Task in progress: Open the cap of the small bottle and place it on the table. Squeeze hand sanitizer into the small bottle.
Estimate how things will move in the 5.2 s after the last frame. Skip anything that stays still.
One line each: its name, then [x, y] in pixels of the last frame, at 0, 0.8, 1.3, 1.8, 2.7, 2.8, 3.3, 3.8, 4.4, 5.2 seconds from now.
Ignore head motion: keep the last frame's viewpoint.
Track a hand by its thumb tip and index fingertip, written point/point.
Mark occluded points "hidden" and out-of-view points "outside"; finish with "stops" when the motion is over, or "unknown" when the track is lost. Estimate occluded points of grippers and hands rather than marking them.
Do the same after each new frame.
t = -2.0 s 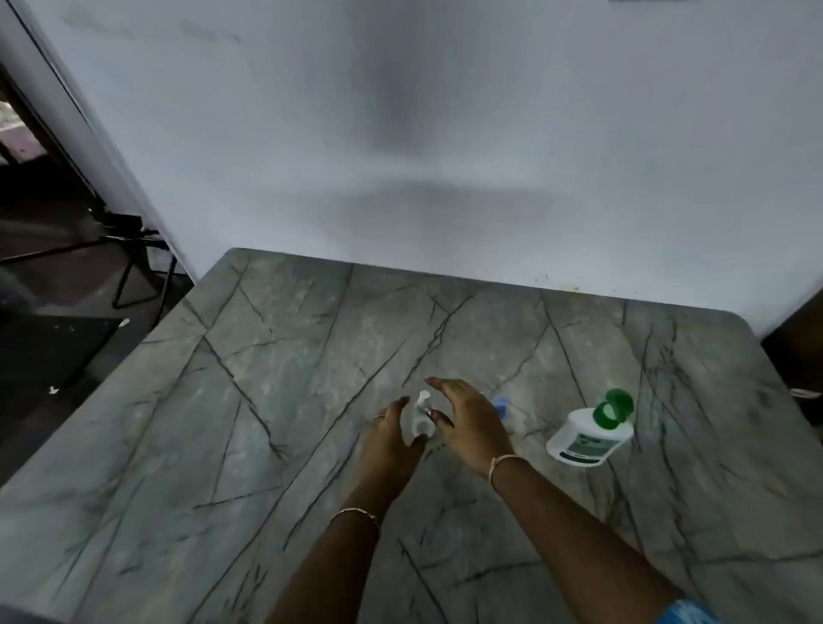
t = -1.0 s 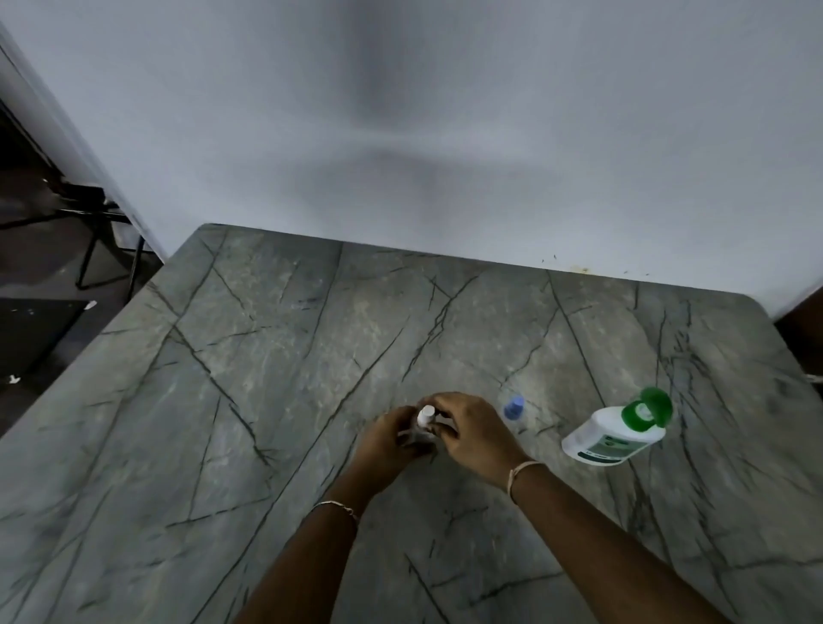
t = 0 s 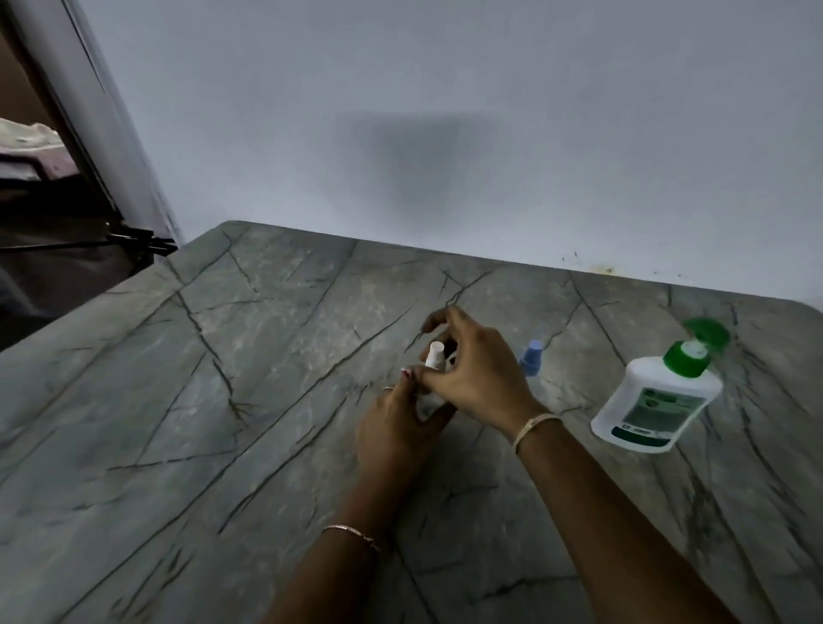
small clear plastic bottle: [428, 401] [427, 390] [425, 393] [429, 399] [451, 394] [449, 396] [454, 406] [476, 417] [493, 427] [507, 432]
white spray cap with tube: [436, 356] [435, 350] [438, 355] [435, 349] [583, 419] [568, 424] [548, 425] [548, 422] [543, 431] [543, 431]
left hand: [449, 403]/[422, 370] [468, 393]/[431, 376] [464, 395]/[434, 387] [466, 402]/[434, 388] [471, 417]/[442, 371] [473, 420]/[443, 368] [475, 417]/[450, 373] [495, 430]/[474, 387] [511, 444]/[491, 399] [524, 454]/[505, 406]
right hand: [406, 372]/[421, 327] [424, 368]/[421, 358] [415, 365]/[436, 347] [416, 361]/[425, 345] [563, 420]/[564, 413] [551, 428]/[556, 414] [548, 438]/[541, 415] [547, 434]/[538, 411] [664, 394]/[699, 371] [634, 395]/[689, 353]

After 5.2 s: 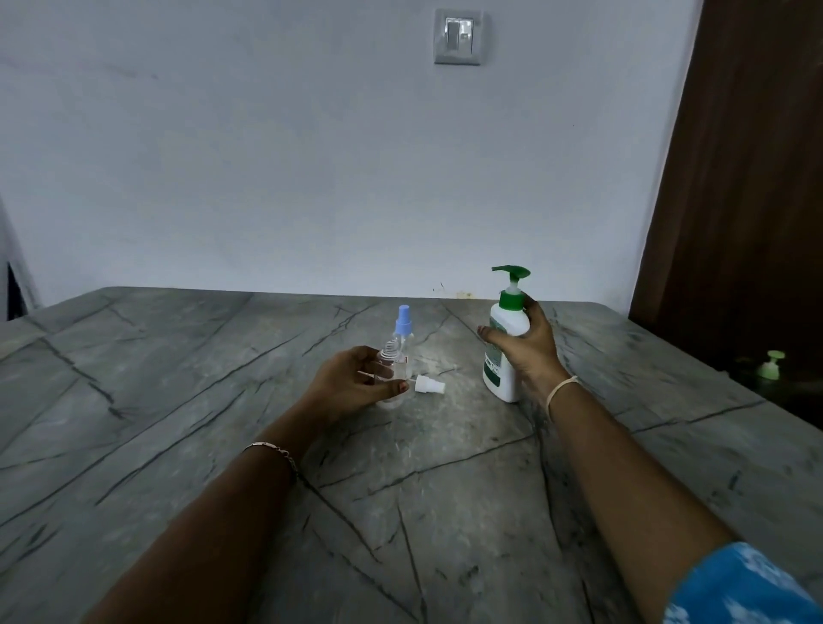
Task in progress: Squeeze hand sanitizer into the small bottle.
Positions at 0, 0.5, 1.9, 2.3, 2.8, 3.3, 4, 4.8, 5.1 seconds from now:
white sanitizer bottle with green pump: [505, 350] [504, 355] [468, 388] [460, 384] [463, 386] [465, 390] [461, 394] [462, 390] [460, 387]
left hand: [407, 387]/[390, 363] [408, 388]/[390, 361] [412, 375]/[397, 345] [412, 376]/[394, 342] [413, 372]/[398, 343] [414, 359]/[407, 347] [414, 362]/[402, 349] stops
right hand: [478, 330]/[504, 295] [462, 332]/[509, 267] [420, 389]/[397, 314] [413, 384]/[399, 322] [415, 385]/[395, 319] [422, 386]/[392, 321] [410, 404]/[391, 311] [425, 386]/[397, 324] [421, 386]/[400, 326]

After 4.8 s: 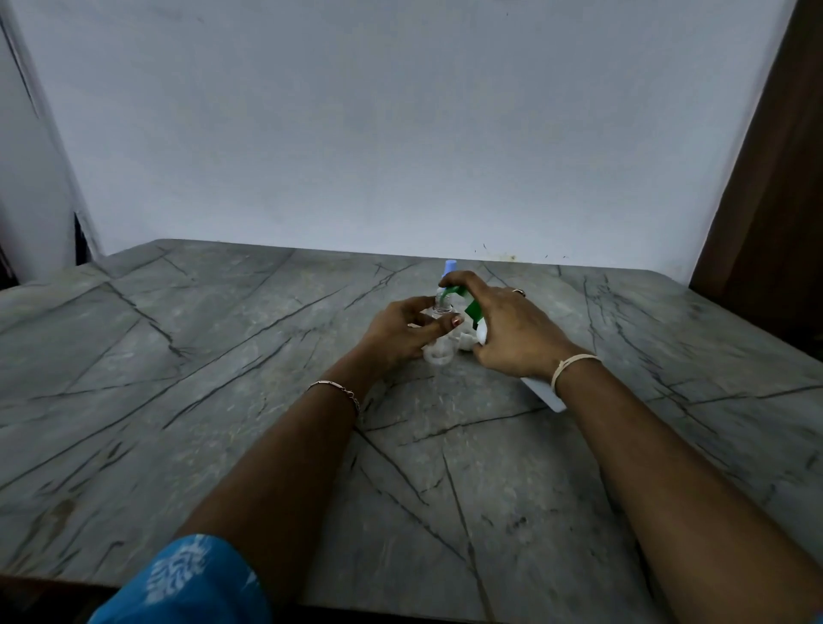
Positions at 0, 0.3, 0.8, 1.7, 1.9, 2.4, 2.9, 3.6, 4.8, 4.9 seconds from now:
white sanitizer bottle with green pump: [505, 350] [503, 347] [505, 348] [511, 343] [510, 340] stops

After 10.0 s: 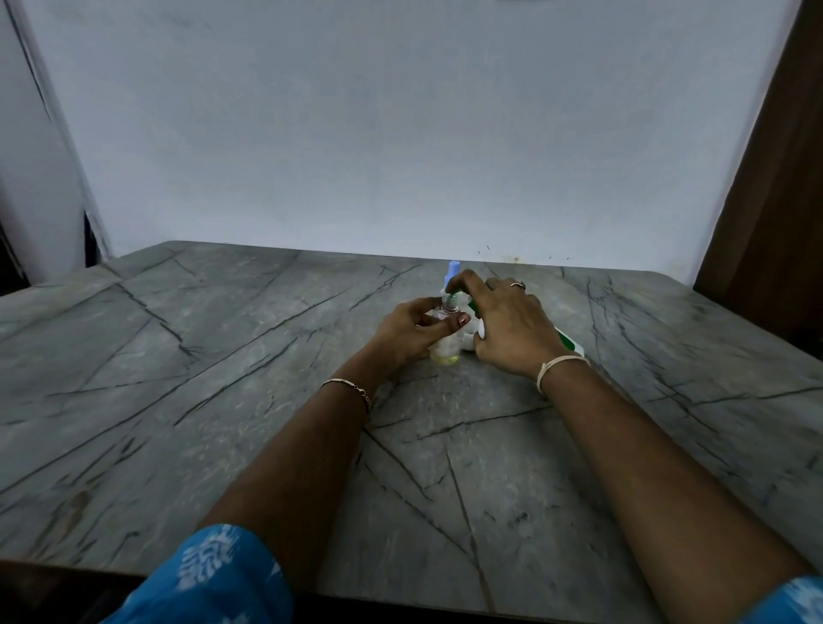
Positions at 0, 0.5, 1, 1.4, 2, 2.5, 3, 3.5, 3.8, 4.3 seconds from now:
right hand: [472, 332]/[453, 277] [469, 334]/[452, 280] [470, 334]/[454, 277] [470, 337]/[451, 275] [470, 336]/[453, 277] [470, 338]/[453, 278] [468, 337]/[452, 275] [468, 336]/[451, 274] [473, 355]/[445, 263] [470, 339]/[452, 274]

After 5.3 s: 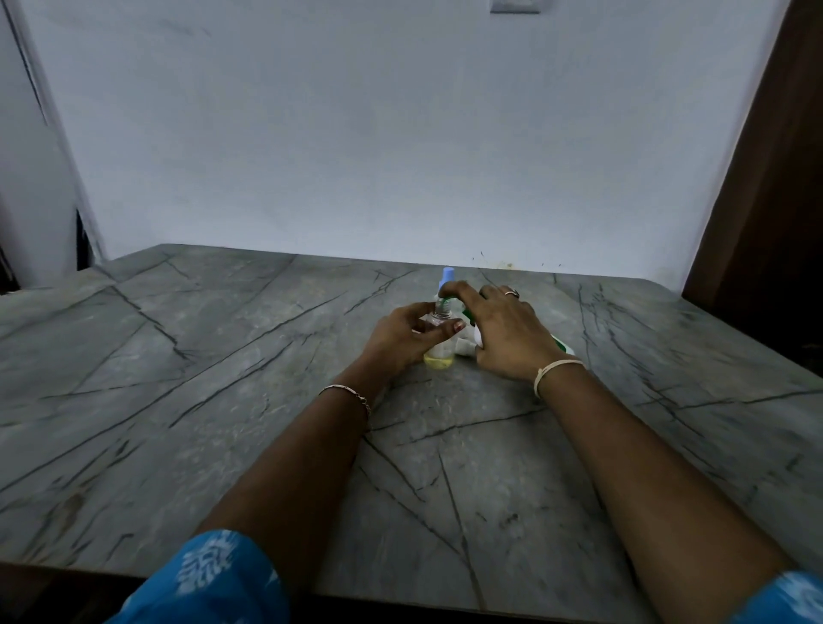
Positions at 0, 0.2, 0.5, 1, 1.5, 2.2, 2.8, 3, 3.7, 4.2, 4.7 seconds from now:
left hand: [460, 321]/[439, 302] [461, 320]/[436, 300] [461, 320]/[437, 301] [460, 321]/[444, 305] [465, 331]/[441, 305] [455, 368]/[440, 306] stops

